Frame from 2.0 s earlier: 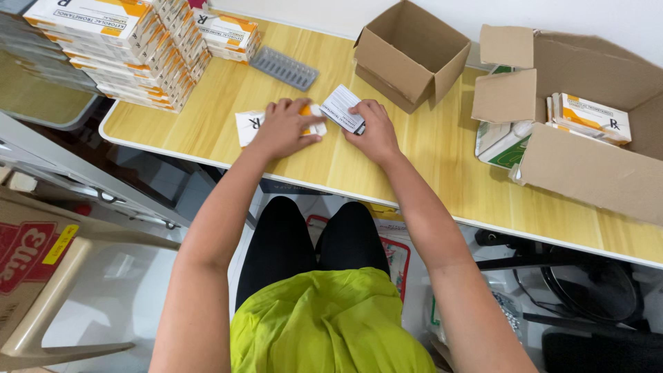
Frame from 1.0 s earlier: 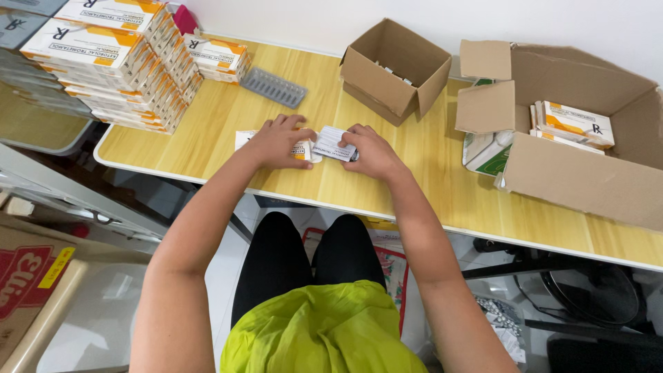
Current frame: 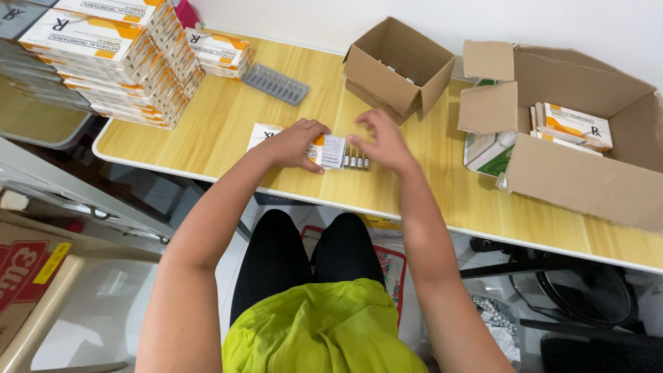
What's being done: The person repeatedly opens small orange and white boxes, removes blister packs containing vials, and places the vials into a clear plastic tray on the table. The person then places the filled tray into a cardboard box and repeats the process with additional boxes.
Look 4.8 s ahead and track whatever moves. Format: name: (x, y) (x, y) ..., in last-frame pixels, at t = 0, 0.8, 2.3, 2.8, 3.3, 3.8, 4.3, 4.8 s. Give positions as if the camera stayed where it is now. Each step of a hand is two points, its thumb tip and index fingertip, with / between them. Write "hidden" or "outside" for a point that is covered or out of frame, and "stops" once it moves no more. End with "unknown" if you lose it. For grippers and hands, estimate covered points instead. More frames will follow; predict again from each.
orange and white medicine box: (286, 144) (294, 144) (332, 99) (326, 101) (325, 102) (294, 57) (222, 38) (216, 32)
left hand: (319, 175)/(327, 134) (330, 170)/(334, 128) (367, 106)/(329, 72) (364, 106)/(327, 74) (363, 119)/(324, 78) (315, 83)/(319, 60) (249, 67)/(240, 56) (258, 54)/(243, 39)
right hand: (350, 139)/(359, 122) (342, 140)/(350, 130) (354, 94)/(352, 86) (348, 94)/(347, 89) (343, 94)/(347, 89) (353, 73)/(353, 68) (317, 121)/(318, 111) (315, 123)/(317, 116)

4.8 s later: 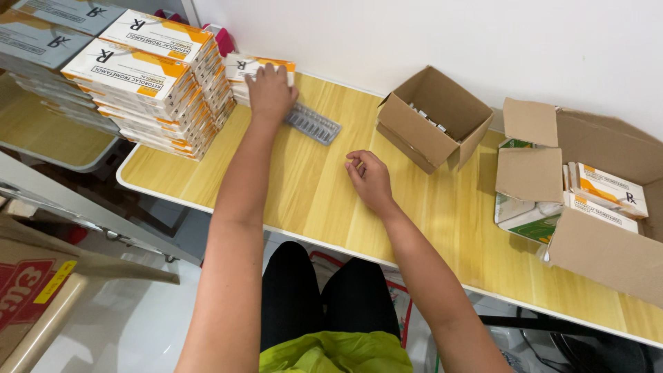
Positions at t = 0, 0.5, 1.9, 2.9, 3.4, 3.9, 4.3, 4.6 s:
grey stack of plastic trays: (310, 122) (310, 122) (355, 155) (359, 165) (361, 163) (360, 164) (360, 166) (357, 160)
left hand: (293, 87)/(280, 72) (272, 93)/(260, 83) (371, 151)/(368, 121) (377, 159)/(378, 127) (376, 156)/(376, 125) (371, 153)/(370, 126) (368, 150)/(370, 126) (369, 152)/(376, 125)
right hand: (347, 165)/(349, 158) (347, 164)/(349, 159) (378, 145)/(381, 128) (382, 145)/(379, 128) (376, 151)/(378, 131) (369, 157)/(371, 136) (369, 159)/(369, 135) (368, 153)/(373, 134)

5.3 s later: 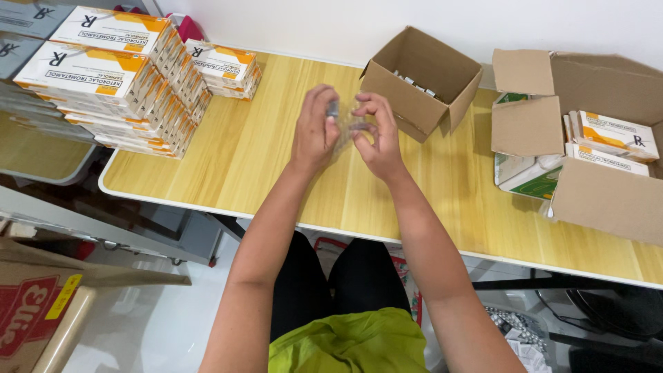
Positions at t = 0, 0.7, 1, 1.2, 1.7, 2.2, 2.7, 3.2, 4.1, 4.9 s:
grey stack of plastic trays: (331, 116) (281, 129) (281, 132) stops
clear plastic tray: (352, 133) (341, 147) (360, 167) (360, 167) (360, 167) (360, 167) (360, 167) (360, 167) (355, 182) (369, 167)
small brown cardboard box: (422, 82) (422, 82) (422, 82) (416, 84) (418, 116) (426, 112) stops
small glass vial with white label: hidden hidden hidden hidden hidden hidden hidden (455, 60) (347, 172) (339, 166)
small glass vial with white label: hidden hidden hidden hidden hidden hidden hidden (376, 65) (336, 146) (329, 138)
left hand: (331, 113)/(333, 92) (314, 119)/(308, 97) (317, 128)/(311, 107) (332, 120)/(325, 100) (397, 105)/(397, 101) (396, 119)/(394, 119) (396, 115)/(394, 118) (372, 78)/(372, 61) (343, 147)/(346, 142) (334, 140)/(336, 134)
right hand: (356, 132)/(358, 115) (364, 134)/(373, 128) (380, 114)/(382, 111) (409, 99)/(418, 81) (425, 120)/(433, 121) (413, 122)/(413, 122) (416, 107)/(412, 115) (447, 65)/(448, 60) (354, 171)/(347, 170) (350, 167)/(342, 166)

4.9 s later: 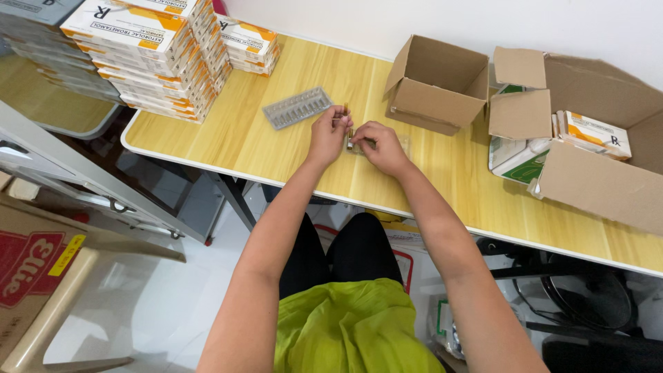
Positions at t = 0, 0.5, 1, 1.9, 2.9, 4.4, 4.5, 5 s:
small glass vial with white label: (341, 115) (342, 116) (342, 116) (361, 130) hidden hidden hidden hidden
small glass vial with white label: hidden hidden hidden hidden hidden hidden (458, 49) (397, 114)
left hand: (346, 117)/(348, 112) (347, 118)/(349, 113) (347, 118)/(349, 113) (354, 126)/(360, 117) (365, 106)/(371, 99) (424, 65)/(419, 68) (423, 53)/(421, 54) (359, 109)/(360, 105)
right hand: (360, 142)/(354, 141) (365, 143)/(354, 142) (364, 145)/(355, 144) (367, 127)/(365, 122) (409, 91)/(412, 85) (449, 61)/(444, 60) (458, 45)/(459, 40) (407, 118)/(406, 111)

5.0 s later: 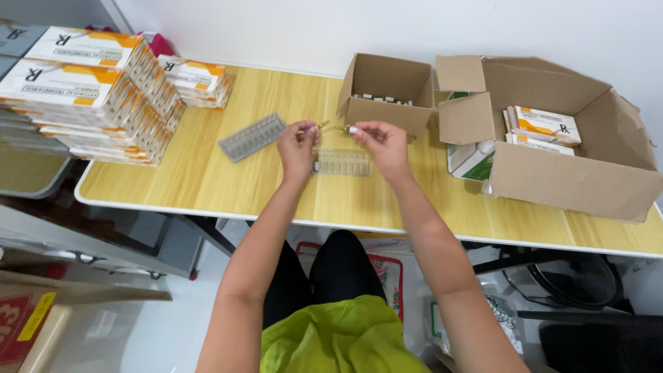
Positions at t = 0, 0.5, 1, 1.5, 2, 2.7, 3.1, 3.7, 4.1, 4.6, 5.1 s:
clear plastic tray: (342, 163) (342, 163) (342, 163) (342, 163) (342, 163) (345, 171) (345, 171) (358, 170) stops
small glass vial with white label: (349, 130) (332, 161) (324, 161) (323, 164) hidden hidden hidden (337, 171) stops
small glass vial with white label: (316, 127) (319, 135) (319, 136) (318, 135) (341, 146) (336, 167) (334, 168) (342, 172) stops
left hand: (314, 129)/(314, 125) (318, 135)/(318, 132) (318, 134)/(319, 133) (318, 134)/(319, 132) (331, 143)/(329, 135) (335, 157)/(340, 153) (336, 156)/(341, 150) (360, 117)/(360, 102) (372, 97)/(375, 97) (364, 111)/(365, 113) (365, 111)/(364, 112)
right hand: (359, 133)/(357, 126) (336, 162)/(335, 157) (328, 169)/(324, 166) (329, 170)/(323, 165) (350, 146)/(350, 142) (350, 168)/(337, 172) (349, 173)/(337, 173) (390, 114)/(386, 97) (386, 100)/(379, 89) (383, 99)/(381, 102) (386, 99)/(385, 106)

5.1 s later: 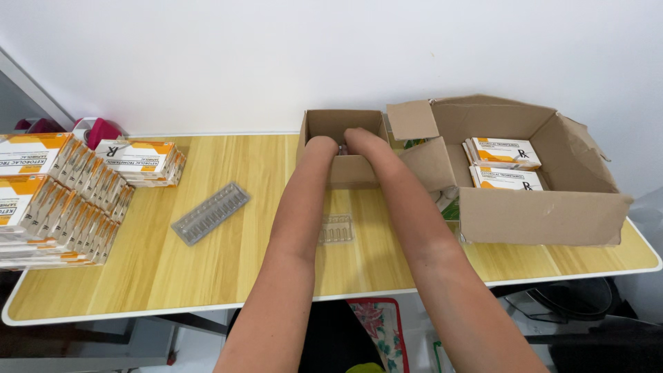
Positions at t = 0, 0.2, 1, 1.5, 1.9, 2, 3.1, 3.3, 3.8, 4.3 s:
small glass vial with white label: hidden hidden (366, 93) (332, 201) (328, 219) (326, 221) (312, 241) stops
small glass vial with white label: hidden hidden (336, 108) (299, 194) (300, 202) (300, 203) (301, 205) (302, 205) (310, 220) (327, 220)
left hand: (331, 157)/(331, 157) (331, 157)/(330, 157) (336, 114)/(335, 111) (303, 194)/(304, 188) (304, 200)/(304, 194) (305, 201)/(304, 195) (307, 204)/(305, 195) (308, 203)/(305, 195) (318, 217)/(318, 207) (314, 215)/(320, 207)
right hand: (349, 144)/(350, 150) (348, 144)/(351, 144) (374, 94)/(373, 88) (342, 202)/(341, 194) (336, 216)/(335, 210) (333, 217)/(333, 211) (317, 240)/(319, 235) (316, 238)/(319, 234) (328, 217)/(330, 210) (337, 211)/(333, 211)

